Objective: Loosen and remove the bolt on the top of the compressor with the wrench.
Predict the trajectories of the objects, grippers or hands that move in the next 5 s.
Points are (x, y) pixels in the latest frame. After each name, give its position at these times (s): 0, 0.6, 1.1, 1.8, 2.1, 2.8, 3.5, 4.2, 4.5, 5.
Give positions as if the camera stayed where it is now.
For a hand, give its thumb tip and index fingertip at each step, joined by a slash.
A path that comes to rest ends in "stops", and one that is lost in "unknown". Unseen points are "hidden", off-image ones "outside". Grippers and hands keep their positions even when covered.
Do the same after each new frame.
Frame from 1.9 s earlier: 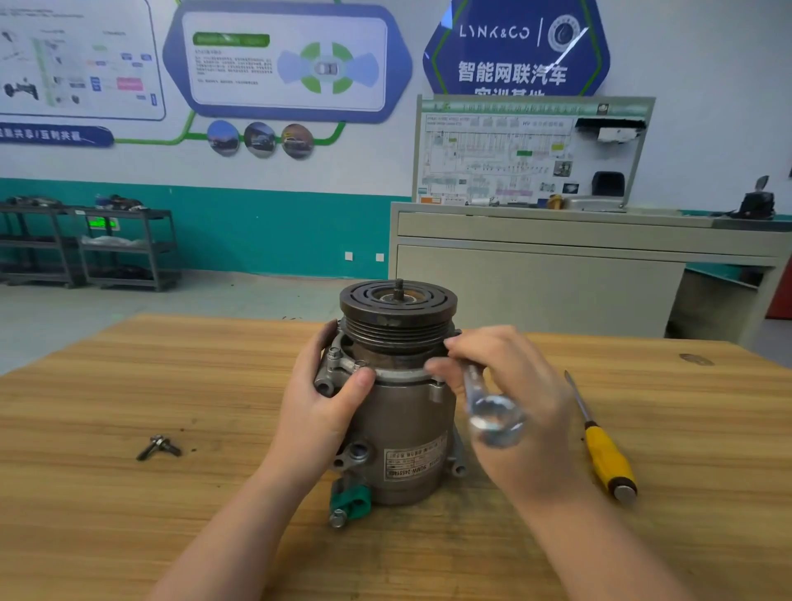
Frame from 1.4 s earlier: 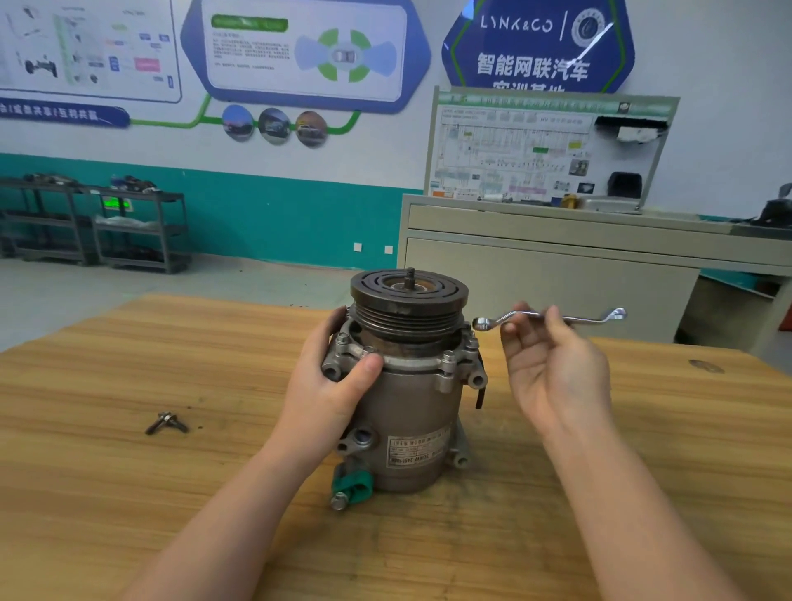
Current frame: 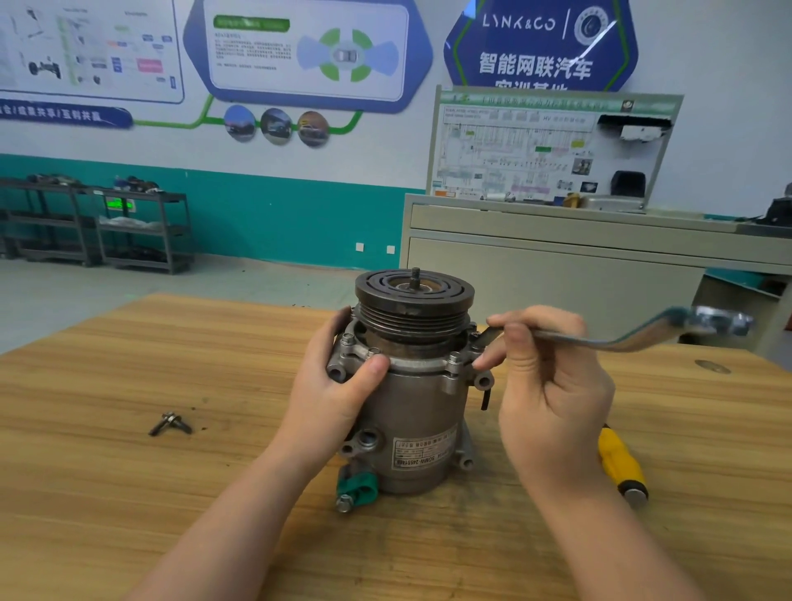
silver offset ring wrench: (582, 342) (637, 319) (552, 381) (560, 387) (560, 388) (547, 389) (555, 395) (546, 401) (541, 390) (555, 393)
right hand: (519, 322)/(502, 324) (606, 284)/(600, 292) (462, 339)/(477, 339) (481, 335)/(472, 329) (478, 336)/(470, 330) (476, 333)/(472, 332) (474, 330)/(475, 330) (471, 334)/(473, 329) (468, 335)/(478, 332) (485, 336)/(481, 331)

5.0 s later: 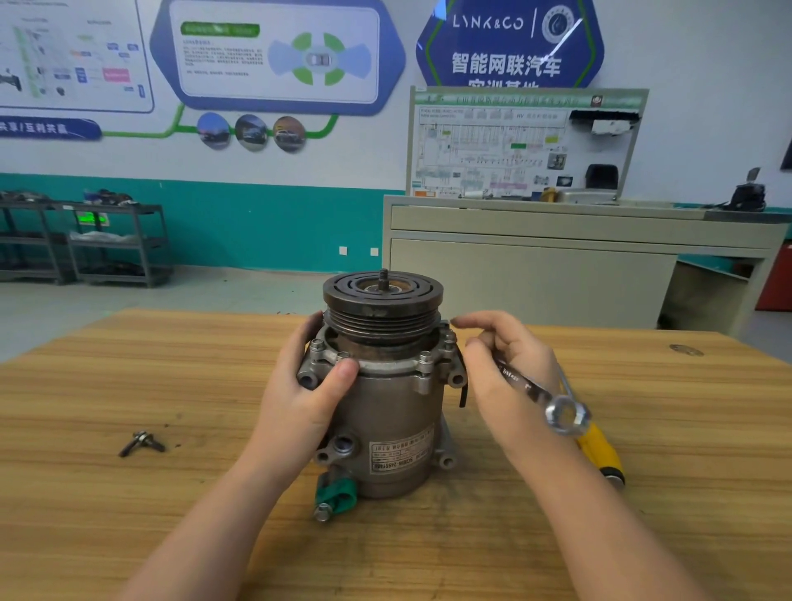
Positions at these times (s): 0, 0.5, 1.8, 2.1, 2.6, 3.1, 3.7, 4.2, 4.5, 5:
silver offset ring wrench: (526, 387) (501, 370) (525, 409) (502, 428) (558, 364) (538, 373) (415, 366) (554, 355) (506, 298) (561, 391)
short flanged bolt: (445, 326) (445, 328) (444, 333) (435, 354) (317, 393) (172, 442) stops
short flanged bolt: (424, 361) (424, 361) hidden hidden (412, 352) (405, 356) (421, 355) (429, 354) (437, 341) (432, 338)
left hand: (353, 364)/(327, 305) (354, 365)/(330, 305) (428, 377)/(409, 339) (397, 363)/(396, 353) (198, 408)/(158, 433) (342, 345)/(327, 304) (371, 379)/(322, 300) (367, 374)/(326, 305) (366, 374)/(326, 304) (384, 377)/(298, 304)
right hand: (457, 333)/(451, 329) (437, 336)/(443, 344) (423, 334)/(428, 345) (400, 357)/(414, 357) (495, 290)/(478, 314) (503, 292)/(462, 326) (369, 282)/(387, 348) (508, 302)/(483, 321) (484, 278)/(489, 299) (465, 323)/(493, 368)

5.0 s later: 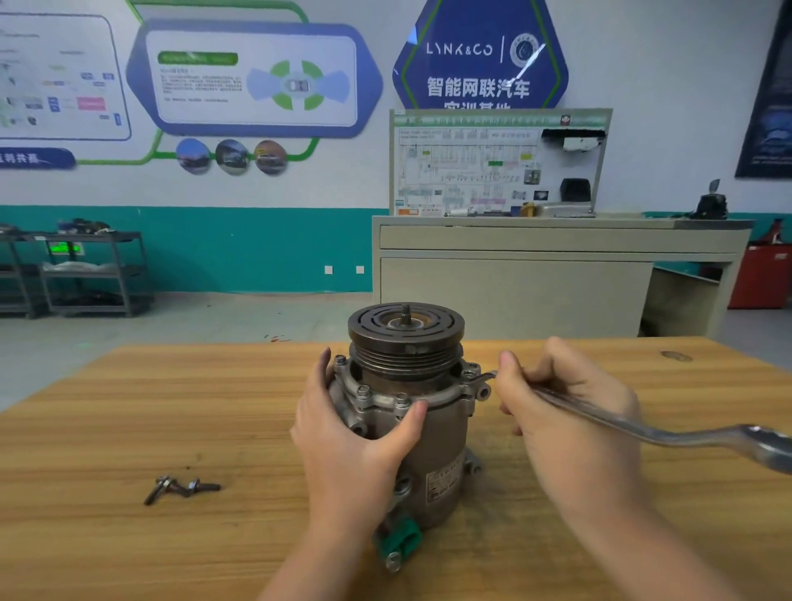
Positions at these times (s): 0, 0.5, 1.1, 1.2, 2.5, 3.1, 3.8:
silver offset ring wrench: (600, 416) (599, 376) (608, 350) (608, 370) (595, 347) (621, 358) (555, 343)
left hand: (423, 409)/(330, 341) (425, 411)/(340, 344) (425, 413)/(335, 343) (425, 413)/(335, 345) (424, 410)/(342, 345) (420, 409)/(345, 345) (416, 407)/(337, 340)
right hand: (501, 356)/(532, 397) (527, 352)/(562, 367) (530, 329)/(578, 361) (531, 330)/(573, 379) (521, 317)/(554, 360) (524, 324)/(547, 376) (501, 324)/(520, 349)

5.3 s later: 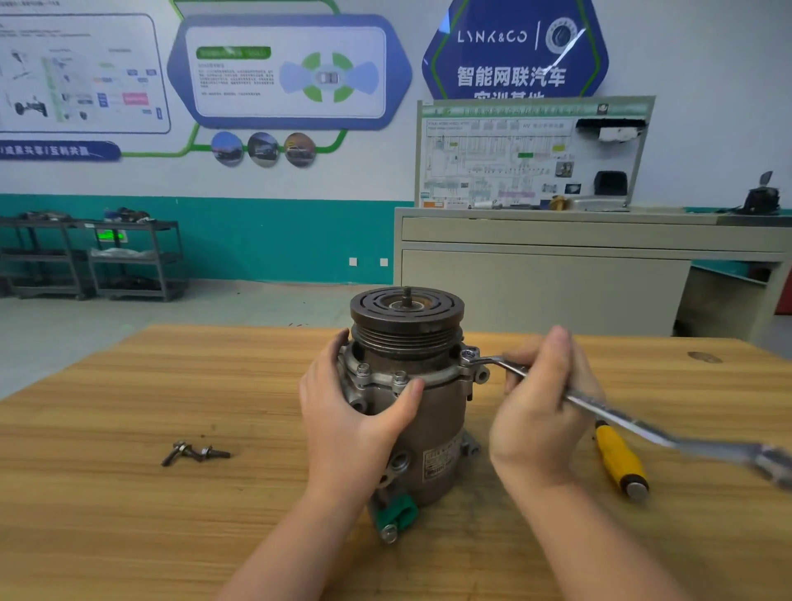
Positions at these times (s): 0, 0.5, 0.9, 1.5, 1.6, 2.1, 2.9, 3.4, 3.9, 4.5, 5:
silver offset ring wrench: (600, 410) (590, 324) (597, 358) (595, 385) (597, 391) (598, 336) (594, 345) (553, 384) (581, 322) (586, 379) (593, 319)
left hand: (420, 388)/(353, 329) (419, 387)/(354, 329) (419, 386)/(355, 326) (472, 392)/(479, 357) (471, 389)/(471, 359) (432, 377)/(424, 311) (430, 397)/(336, 299) (422, 400)/(338, 302) (417, 394)/(341, 306) (420, 394)/(346, 307) (418, 392)/(352, 312)
right hand: (560, 331)/(507, 364) (544, 284)/(531, 321) (529, 299)/(503, 343) (569, 326)/(528, 338) (558, 330)/(519, 345) (567, 307)/(542, 329) (541, 323)/(518, 325) (515, 348)/(495, 351) (599, 300)/(574, 313) (549, 345)/(512, 356) (594, 298)/(571, 308)

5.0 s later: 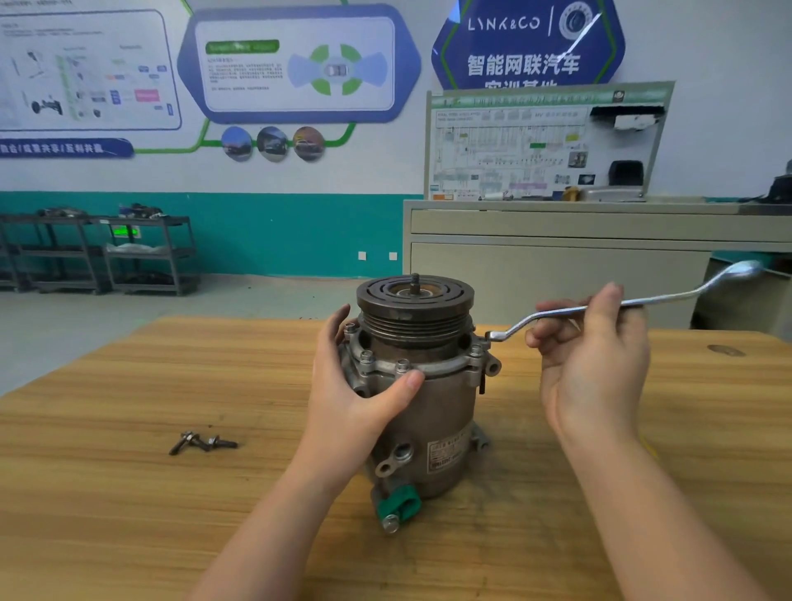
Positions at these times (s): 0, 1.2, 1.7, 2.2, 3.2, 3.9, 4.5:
silver offset ring wrench: (613, 306) (621, 302) (621, 374) (605, 355) (588, 318) (592, 313) (581, 377)
right hand: (614, 284)/(589, 295) (602, 281)/(582, 287) (576, 333)/(531, 348) (564, 320)/(545, 321) (532, 304)/(516, 307) (591, 289)/(569, 297) (520, 330)/(497, 342)

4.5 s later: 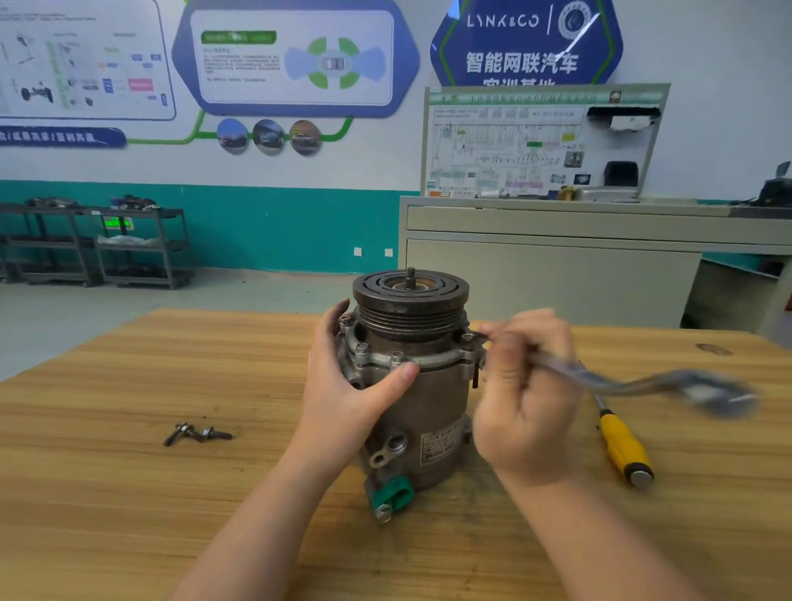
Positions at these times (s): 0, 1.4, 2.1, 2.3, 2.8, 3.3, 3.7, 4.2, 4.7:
silver offset ring wrench: (569, 369) (541, 301) (570, 372) (564, 370) (545, 379) (535, 401) (535, 414) (529, 401) (552, 402)
right hand: (511, 324)/(489, 336) (539, 282)/(531, 289) (471, 333)/(469, 336) (461, 343)/(468, 343) (459, 340)/(465, 334) (457, 339)/(469, 341) (461, 336)/(462, 341) (458, 333)/(472, 341) (472, 329)/(474, 331)

